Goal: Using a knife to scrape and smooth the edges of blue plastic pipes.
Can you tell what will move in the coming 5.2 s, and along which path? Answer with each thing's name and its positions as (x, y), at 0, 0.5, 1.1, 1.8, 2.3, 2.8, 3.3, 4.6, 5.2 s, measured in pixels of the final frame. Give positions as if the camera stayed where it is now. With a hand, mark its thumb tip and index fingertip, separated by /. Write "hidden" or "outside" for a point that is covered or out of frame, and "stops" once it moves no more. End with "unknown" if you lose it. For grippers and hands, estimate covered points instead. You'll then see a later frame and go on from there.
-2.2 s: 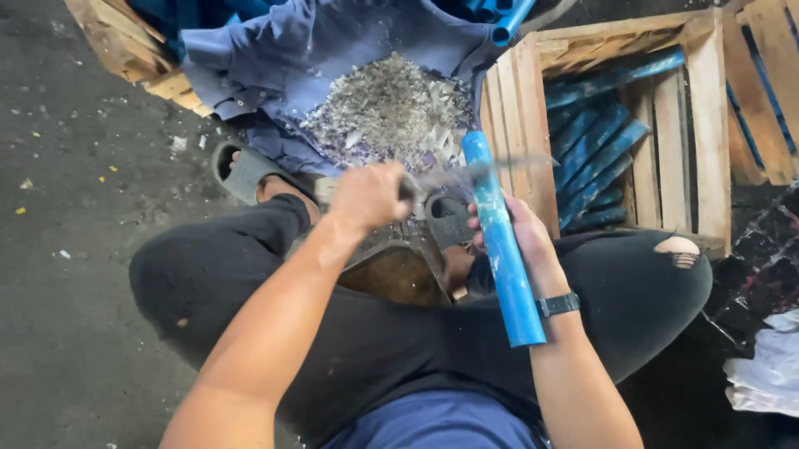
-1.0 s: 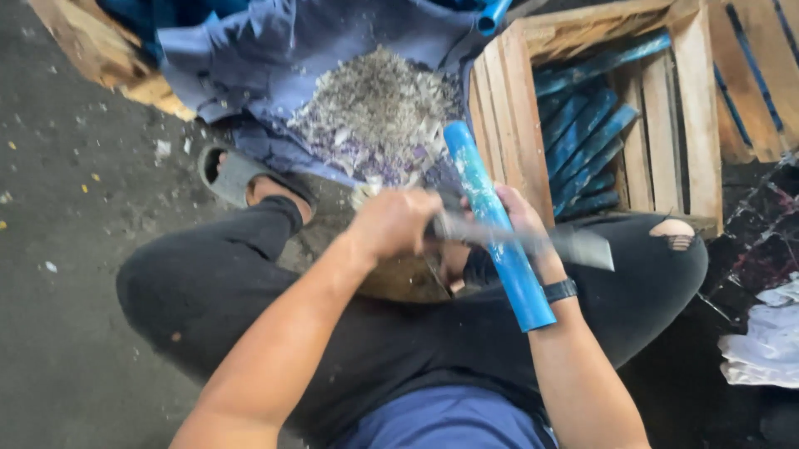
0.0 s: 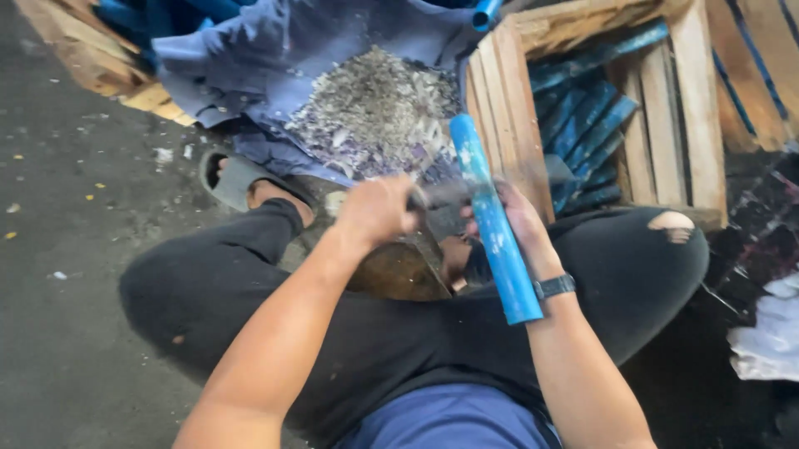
long knife with dark handle: (481, 187) (460, 160) (462, 158) (502, 194) (508, 212) (503, 207) (472, 160) (459, 147) (521, 237)
left hand: (418, 219)/(407, 201) (416, 208)/(400, 189) (411, 202)/(395, 180) (434, 219)/(418, 197) (432, 223)/(426, 200) (428, 224)/(422, 204) (421, 203)/(404, 185) (413, 196)/(401, 175) (445, 235)/(440, 207)

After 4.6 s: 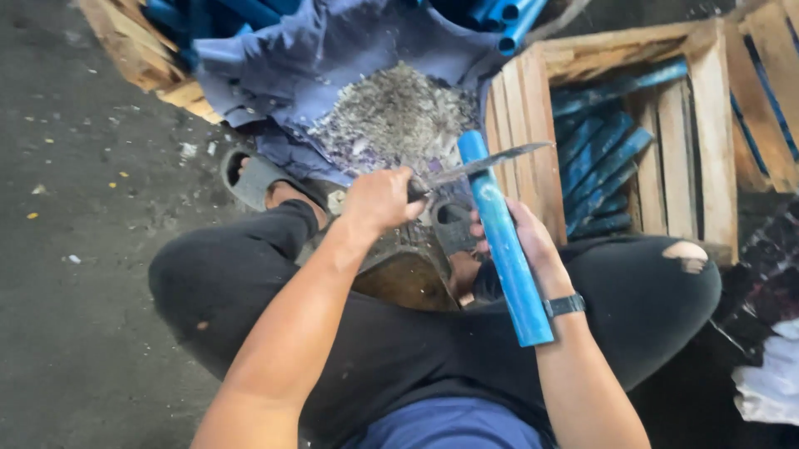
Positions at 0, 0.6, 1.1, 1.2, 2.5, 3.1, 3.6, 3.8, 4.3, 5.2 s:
long knife with dark handle: (469, 168) (527, 259) (524, 237) (493, 180) (480, 171) (524, 263) (504, 210) (512, 226) (526, 264) (507, 224)
left hand: (422, 212)/(411, 191) (452, 253)/(448, 225) (444, 233)/(444, 218) (431, 209)/(420, 194) (424, 216)/(415, 192) (437, 253)/(446, 226) (434, 231)/(424, 211) (434, 236)/(428, 205) (431, 254)/(446, 226) (438, 237)/(434, 215)

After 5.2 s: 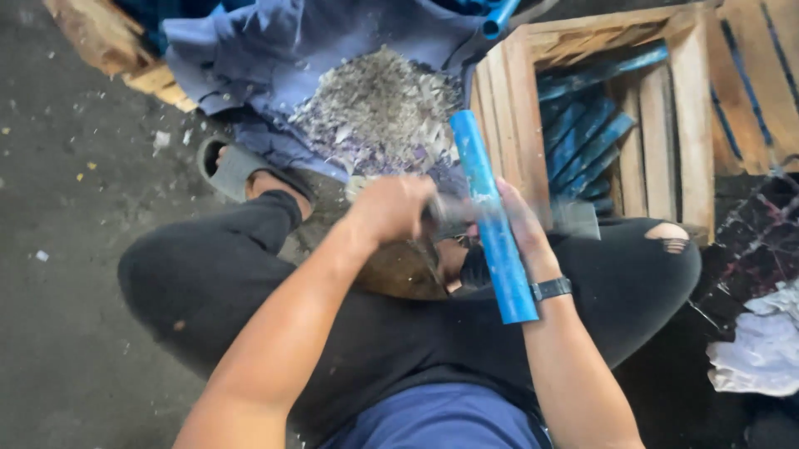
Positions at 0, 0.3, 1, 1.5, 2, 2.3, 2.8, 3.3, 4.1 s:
blue plastic pipe: (492, 217) (494, 216) (498, 205) (493, 209) (494, 209) (488, 213) (505, 211) (521, 165) (504, 225)
long knife with dark handle: (499, 212) (514, 238) (480, 166) (507, 225) (494, 184) (489, 194) (441, 126) (407, 114) (528, 221)
left hand: (431, 226)/(426, 203) (429, 229)/(431, 205) (416, 197)/(408, 177) (432, 232)/(433, 198) (426, 204)/(417, 191) (417, 209)/(408, 182) (410, 170)/(384, 157) (401, 147)/(368, 146) (457, 214)/(442, 187)
right hand: (497, 177)/(467, 198) (494, 176)/(470, 195) (504, 171)/(473, 190) (496, 178)/(470, 195) (493, 184)/(472, 195) (490, 180)/(468, 191) (500, 173)/(475, 185) (545, 136)/(520, 140) (516, 183)/(485, 196)

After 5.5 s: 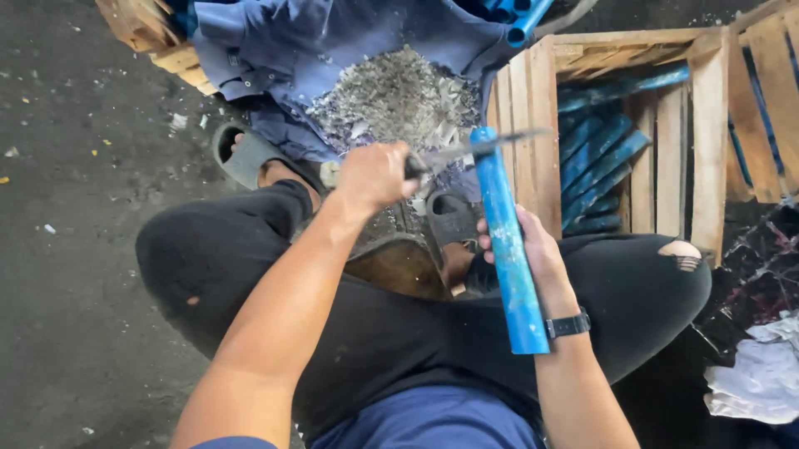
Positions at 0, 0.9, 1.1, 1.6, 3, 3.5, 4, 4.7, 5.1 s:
blue plastic pipe: (507, 241) (505, 243) (511, 240) (496, 260) (487, 227) stops
long knife with dark handle: (464, 150) (495, 180) (501, 185) (465, 173) (425, 140) (436, 152) (447, 167) (440, 163) (455, 173)
left hand: (424, 192)/(406, 173) (431, 205)/(422, 182) (434, 211)/(428, 190) (421, 203)/(409, 185) (398, 177)/(374, 173) (410, 185)/(394, 175) (423, 194)/(407, 189) (419, 186)/(409, 182) (426, 201)/(416, 194)
right hand: (514, 205)/(487, 214) (511, 204)/(484, 217) (510, 205)/(484, 218) (504, 210)/(471, 231) (512, 206)/(485, 187) (508, 204)/(484, 186) (508, 204)/(477, 193) (510, 202)/(486, 183) (510, 198)/(484, 179)

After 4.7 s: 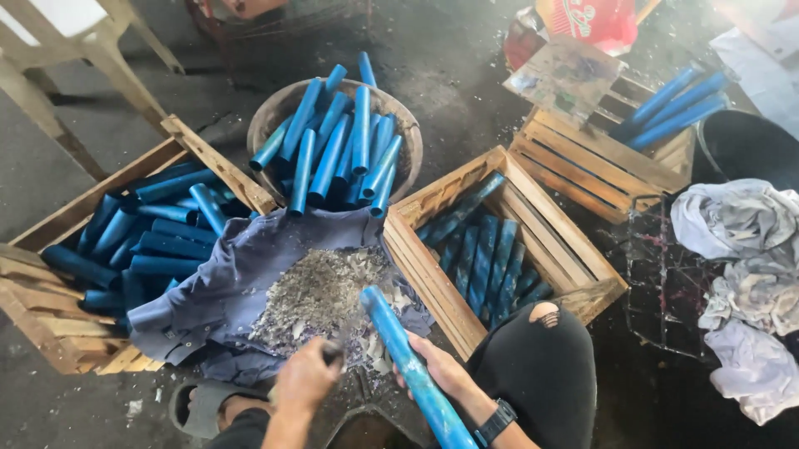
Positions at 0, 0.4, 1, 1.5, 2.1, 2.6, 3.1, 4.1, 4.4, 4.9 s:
blue plastic pipe: (415, 370) (413, 369) (424, 377) (425, 378) (428, 377) stops
long knife with dark handle: (352, 332) (365, 334) (351, 331) (400, 340) (361, 327) (357, 325) (353, 314) (372, 325) (348, 313) (356, 311)
left hand: (342, 359)/(335, 359) (351, 369)/(341, 369) (339, 367)/(324, 354) (365, 382)/(346, 364) (352, 364)/(336, 357) (344, 366)/(327, 360) (340, 360)/(326, 354) (349, 368)/(335, 358) (338, 360)/(323, 351) (344, 362)/(328, 354)
right hand: (409, 336)/(393, 328) (409, 334)/(390, 326) (410, 339)/(401, 337) (406, 339)/(393, 343) (407, 340)/(398, 354) (406, 341)/(399, 363) (408, 342)/(395, 345) (406, 341)/(396, 353) (409, 343)/(398, 337) (410, 339)/(399, 340)

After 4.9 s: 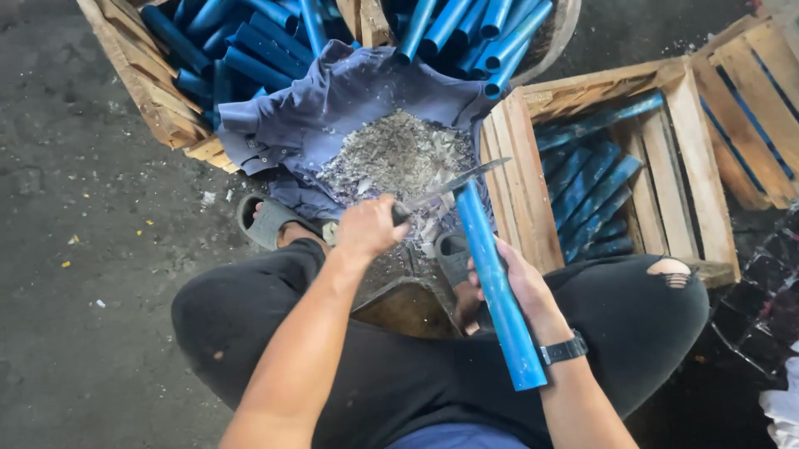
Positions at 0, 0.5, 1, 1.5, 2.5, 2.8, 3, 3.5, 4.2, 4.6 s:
long knife with dark handle: (444, 188) (438, 183) (456, 210) (490, 232) (502, 242) (486, 226) (474, 209) (440, 185) (487, 230) (496, 250)
left hand: (415, 233)/(401, 220) (413, 223)/(394, 214) (422, 245)/(409, 229) (434, 259)/(423, 237) (441, 261)/(427, 236) (429, 248)/(415, 230) (430, 245)/(412, 228) (410, 229)/(391, 216) (427, 255)/(420, 234) (430, 260)/(424, 236)

